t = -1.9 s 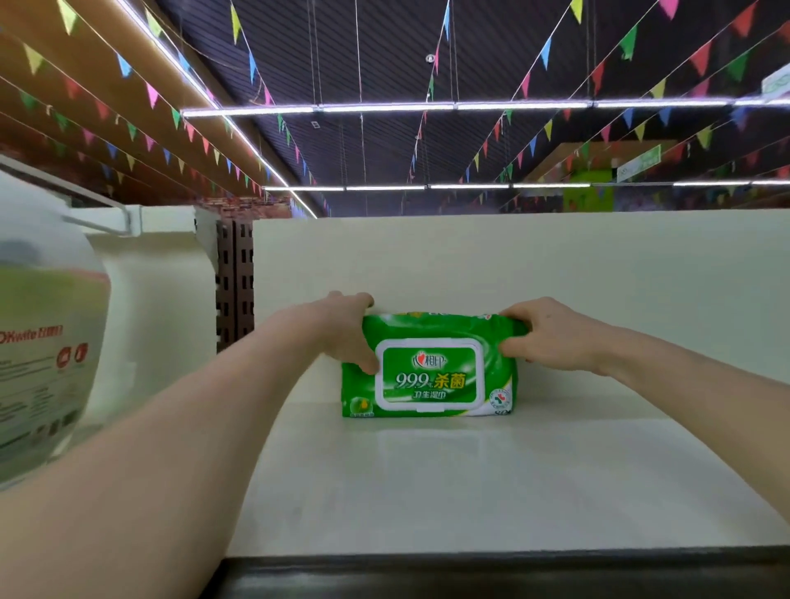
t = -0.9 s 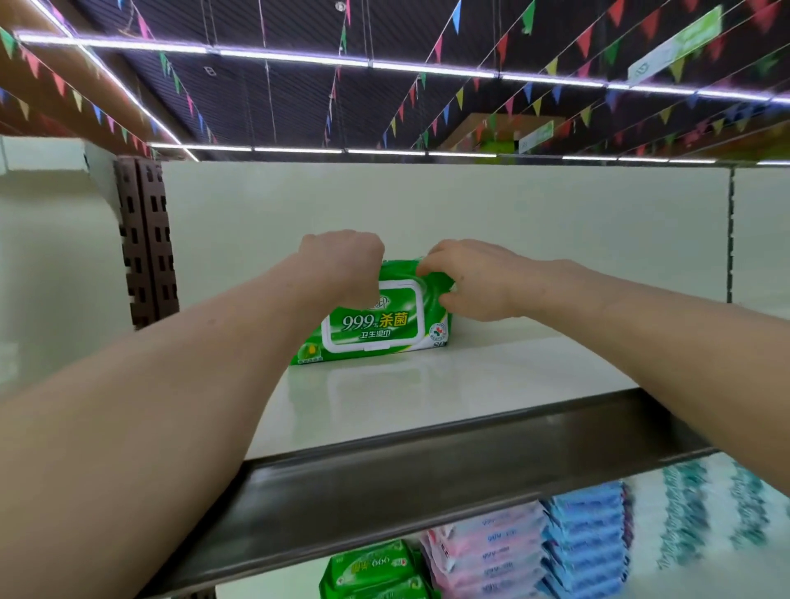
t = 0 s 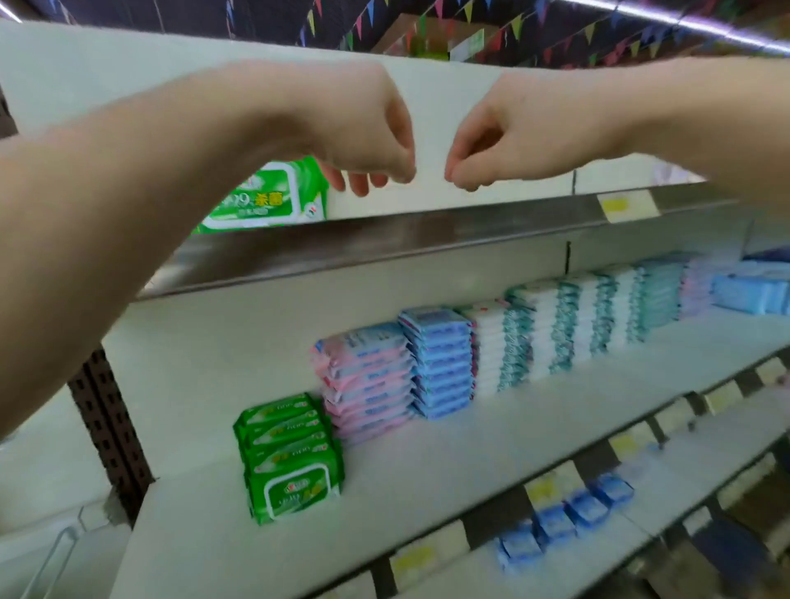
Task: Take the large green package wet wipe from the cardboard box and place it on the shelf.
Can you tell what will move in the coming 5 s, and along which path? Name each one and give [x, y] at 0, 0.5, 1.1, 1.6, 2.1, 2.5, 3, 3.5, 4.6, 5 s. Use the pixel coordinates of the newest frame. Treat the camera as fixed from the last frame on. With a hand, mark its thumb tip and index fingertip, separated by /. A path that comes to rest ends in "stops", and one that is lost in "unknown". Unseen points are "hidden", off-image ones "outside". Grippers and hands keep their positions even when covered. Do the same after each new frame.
left hand: [405, 167]/[404, 174] outside unknown
right hand: [445, 174]/[442, 185] outside unknown

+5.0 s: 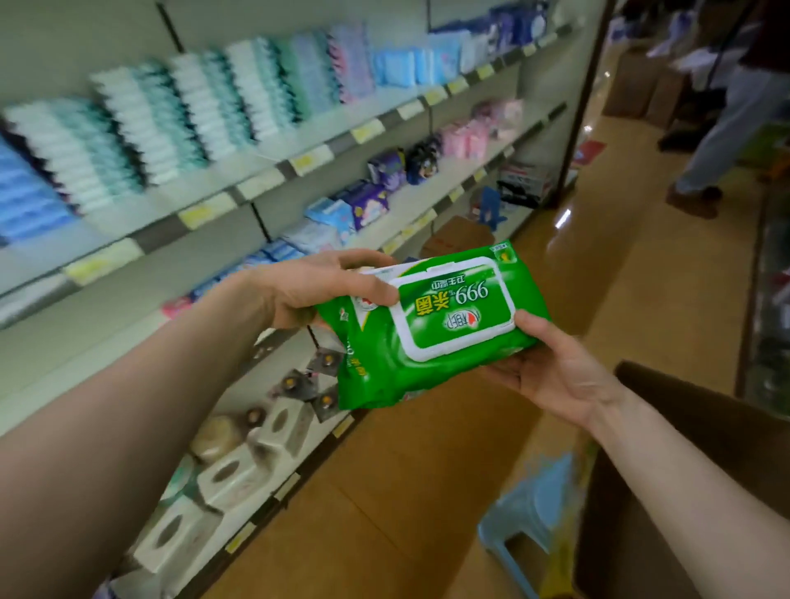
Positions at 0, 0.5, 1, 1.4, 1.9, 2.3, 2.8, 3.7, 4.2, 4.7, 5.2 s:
large green wet wipe pack: [434, 321] [30, 312] outside outside outside hidden outside outside outside outside outside
left hand: [392, 306]/[403, 273] outside/[13, 280] outside outside unknown
right hand: [519, 323]/[484, 311] [38, 269]/[133, 243] outside outside unknown

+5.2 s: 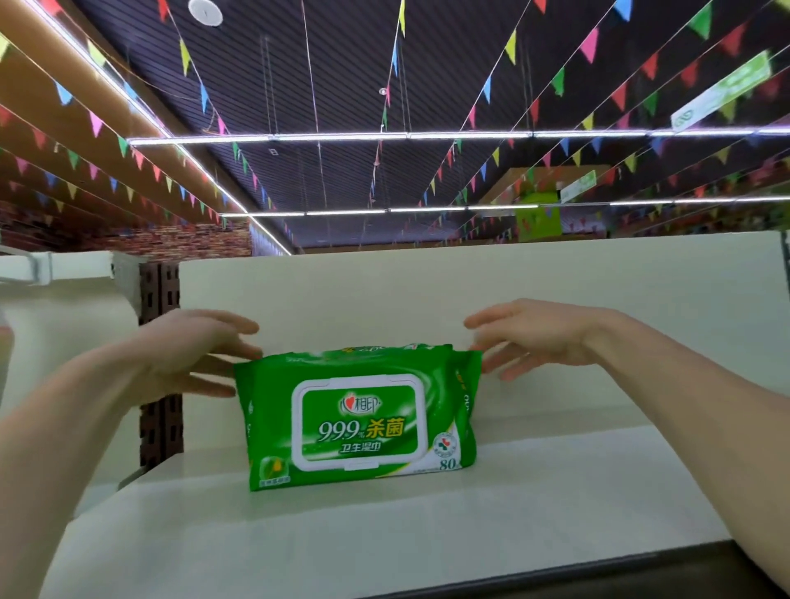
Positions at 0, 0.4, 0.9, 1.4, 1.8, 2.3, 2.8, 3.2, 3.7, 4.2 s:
right hand: [474, 338]/[460, 333] [452, 362]/[426, 361] [447, 359]/[431, 357] [448, 350]/[442, 356] [402, 383]/[393, 302] [393, 431]/[377, 340] [424, 410]/[417, 363] [410, 338]/[424, 383] [367, 438]/[356, 335] [360, 465]/[347, 376]

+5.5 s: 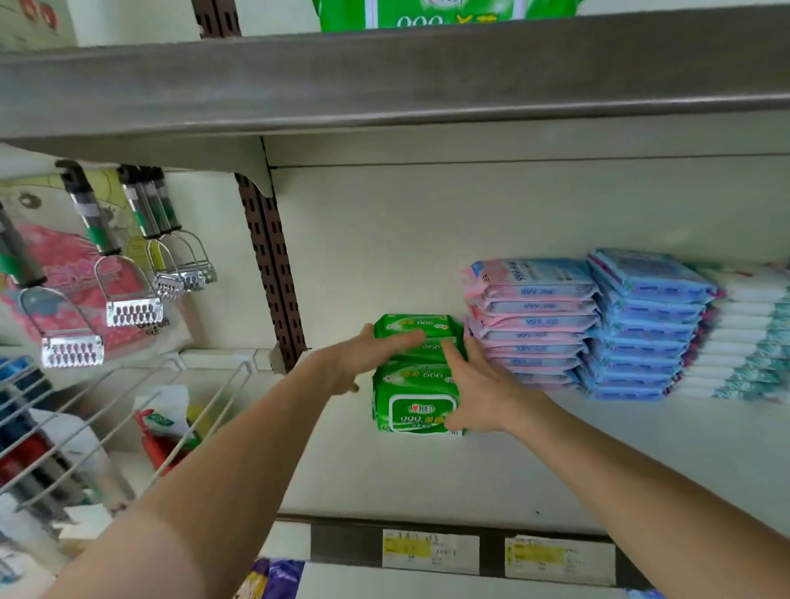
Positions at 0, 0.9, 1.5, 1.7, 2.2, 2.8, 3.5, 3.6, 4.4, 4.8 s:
left hand: [430, 339]/[384, 329] [411, 327]/[417, 339] [386, 324]/[424, 344] [380, 318]/[401, 332] [471, 301]/[444, 238] [536, 299]/[535, 256] [541, 303]/[542, 254] [566, 275]/[525, 242] [552, 283]/[543, 254] [563, 282]/[559, 254]
right hand: [442, 423]/[441, 333] [431, 419]/[418, 339] [436, 420]/[422, 338] [438, 422]/[423, 339] [504, 340]/[487, 315] [553, 298]/[553, 304] [531, 358]/[544, 382] [531, 359]/[550, 383] [557, 298]/[566, 307] [602, 331]/[594, 342]

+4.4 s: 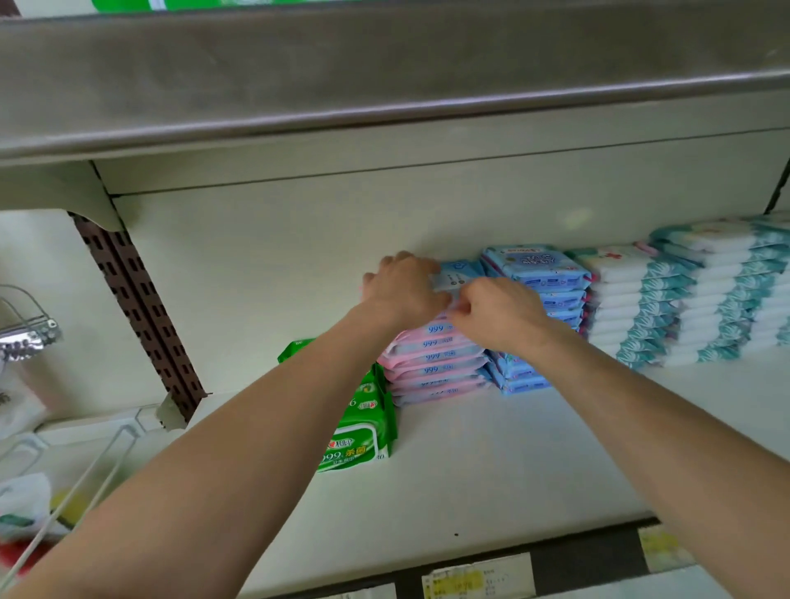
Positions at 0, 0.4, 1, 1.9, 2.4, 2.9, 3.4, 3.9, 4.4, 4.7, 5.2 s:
left hand: [446, 289]/[436, 259] [455, 286]/[450, 258] [557, 293]/[550, 246] [538, 310]/[524, 238] [549, 322]/[538, 331] [627, 273]/[622, 245] [631, 298]/[627, 236] [638, 299]/[629, 240] [662, 286]/[623, 226] [647, 228]/[608, 217] [375, 277]/[363, 295]
right hand: [453, 304]/[464, 310] [496, 331]/[491, 343] [553, 394]/[539, 400] [549, 288]/[544, 306] [551, 317]/[549, 333] [672, 255]/[638, 243] [681, 312]/[663, 316] [627, 357]/[647, 376] [684, 342]/[677, 346] [633, 353]/[608, 351] [609, 345]/[624, 356]

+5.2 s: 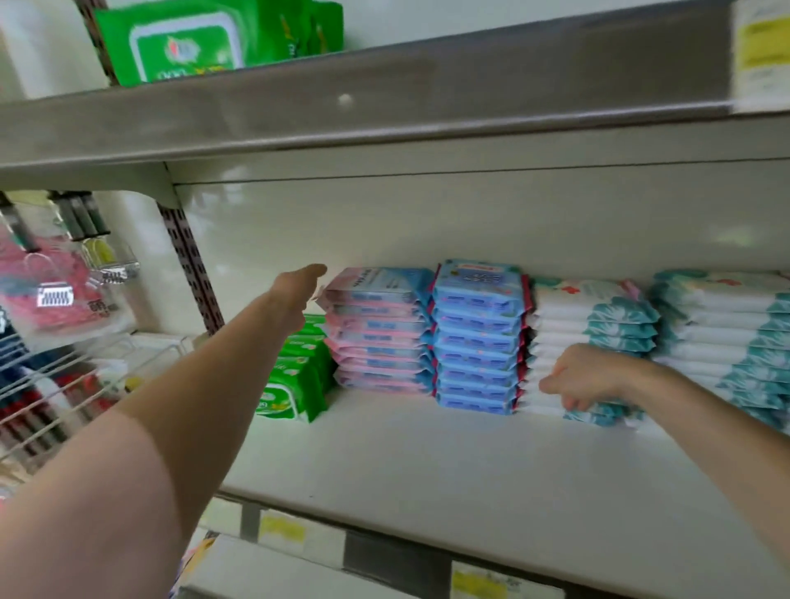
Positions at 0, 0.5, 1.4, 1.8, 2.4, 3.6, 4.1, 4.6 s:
left hand: [326, 269]/[323, 284] [326, 272]/[331, 299] [262, 319]/[291, 337] [277, 322]/[309, 341] [283, 324]/[310, 344] [473, 319]/[480, 266] [534, 313]/[539, 265] [590, 312]/[575, 287]
right hand: [551, 386]/[566, 403] [542, 382]/[560, 401] [533, 382]/[562, 405] [527, 378]/[556, 409] [510, 375]/[547, 399] [534, 353]/[524, 340] [584, 315]/[560, 307] [639, 306]/[624, 299]

